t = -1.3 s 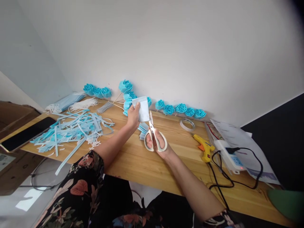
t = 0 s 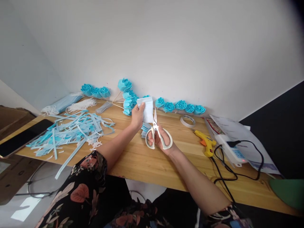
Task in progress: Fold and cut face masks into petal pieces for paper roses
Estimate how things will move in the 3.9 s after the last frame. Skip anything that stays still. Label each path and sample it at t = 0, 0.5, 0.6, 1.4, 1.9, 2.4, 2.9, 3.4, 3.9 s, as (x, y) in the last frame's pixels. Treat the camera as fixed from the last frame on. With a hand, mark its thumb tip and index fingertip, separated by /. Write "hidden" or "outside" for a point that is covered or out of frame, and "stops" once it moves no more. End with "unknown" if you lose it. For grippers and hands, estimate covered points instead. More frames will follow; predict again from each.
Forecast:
white folded face mask piece: (147, 109) (149, 111) (149, 111) (147, 110) (147, 110) (150, 112) stops
left hand: (146, 102)/(146, 105) (147, 104)/(148, 106) (147, 104)/(148, 106) (147, 103)/(146, 106) (146, 103)/(146, 105) (151, 106)/(150, 109) stops
right hand: (159, 124)/(151, 134) (160, 124)/(153, 130) (160, 124)/(152, 128) (160, 124)/(153, 132) (159, 125)/(152, 133) (161, 123)/(152, 125) (161, 124)/(152, 122) (164, 123)/(154, 118) (160, 124)/(156, 116)

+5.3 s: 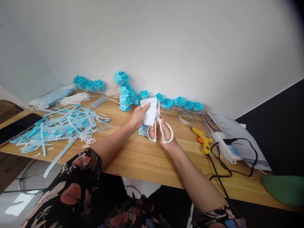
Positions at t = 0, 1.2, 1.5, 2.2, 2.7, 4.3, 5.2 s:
white-handled scissors: (159, 125) (160, 125) (157, 126) (159, 125) (162, 124) (166, 122) (180, 133)
white folded face mask piece: (150, 110) (149, 109) (146, 109) (150, 111) (152, 113) (155, 120) (149, 110)
left hand: (152, 102)/(151, 107) (151, 100)/(150, 105) (148, 99)/(147, 104) (152, 102)/(151, 107) (155, 105)/(155, 112) (163, 114)/(160, 120) (152, 102)/(150, 106)
right hand: (162, 118)/(153, 118) (161, 119)/(154, 117) (161, 119)/(153, 132) (164, 118)/(154, 123) (168, 116)/(156, 121) (173, 115)/(158, 122) (181, 135)/(178, 129)

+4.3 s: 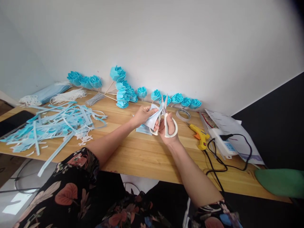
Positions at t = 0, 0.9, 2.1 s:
white-handled scissors: (164, 118) (178, 130) (192, 140)
white folded face mask piece: (153, 117) (147, 107) (153, 112)
left hand: (161, 110)/(158, 117) (150, 98)/(148, 103) (145, 111)/(141, 111)
right hand: (171, 111)/(156, 119) (179, 132)/(176, 126) (166, 112)/(163, 114)

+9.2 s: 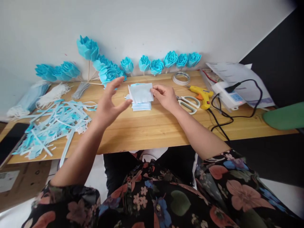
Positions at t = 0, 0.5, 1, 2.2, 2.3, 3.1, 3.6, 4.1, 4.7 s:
left hand: (131, 101)/(127, 79) (133, 89)/(131, 90) (132, 89)/(130, 89) (135, 91)/(132, 93) (135, 90)/(131, 92) (138, 92)/(136, 97) (137, 93)/(132, 98) (135, 91)/(133, 90) (137, 91)/(136, 94)
right hand: (151, 90)/(151, 94) (154, 87)/(154, 92) (154, 87)/(154, 91) (156, 84)/(155, 84) (155, 85)/(155, 85) (158, 82)/(159, 85) (158, 83)/(157, 81) (156, 84)/(156, 81) (156, 84)/(156, 85)

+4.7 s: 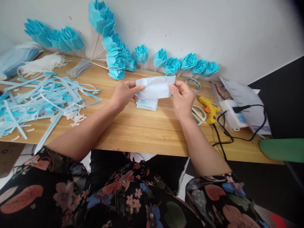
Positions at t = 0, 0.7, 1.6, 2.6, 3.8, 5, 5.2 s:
left hand: (147, 86)/(144, 89) (147, 89)/(141, 91) (147, 87)/(143, 88) (144, 84)/(144, 88) (145, 81)/(134, 95) (145, 82)/(133, 94) (140, 78)/(135, 89)
right hand: (170, 84)/(169, 85) (169, 85)/(168, 83) (169, 85)/(168, 90) (164, 87)/(166, 88) (168, 86)/(169, 92) (170, 85)/(170, 89) (175, 81)/(176, 88)

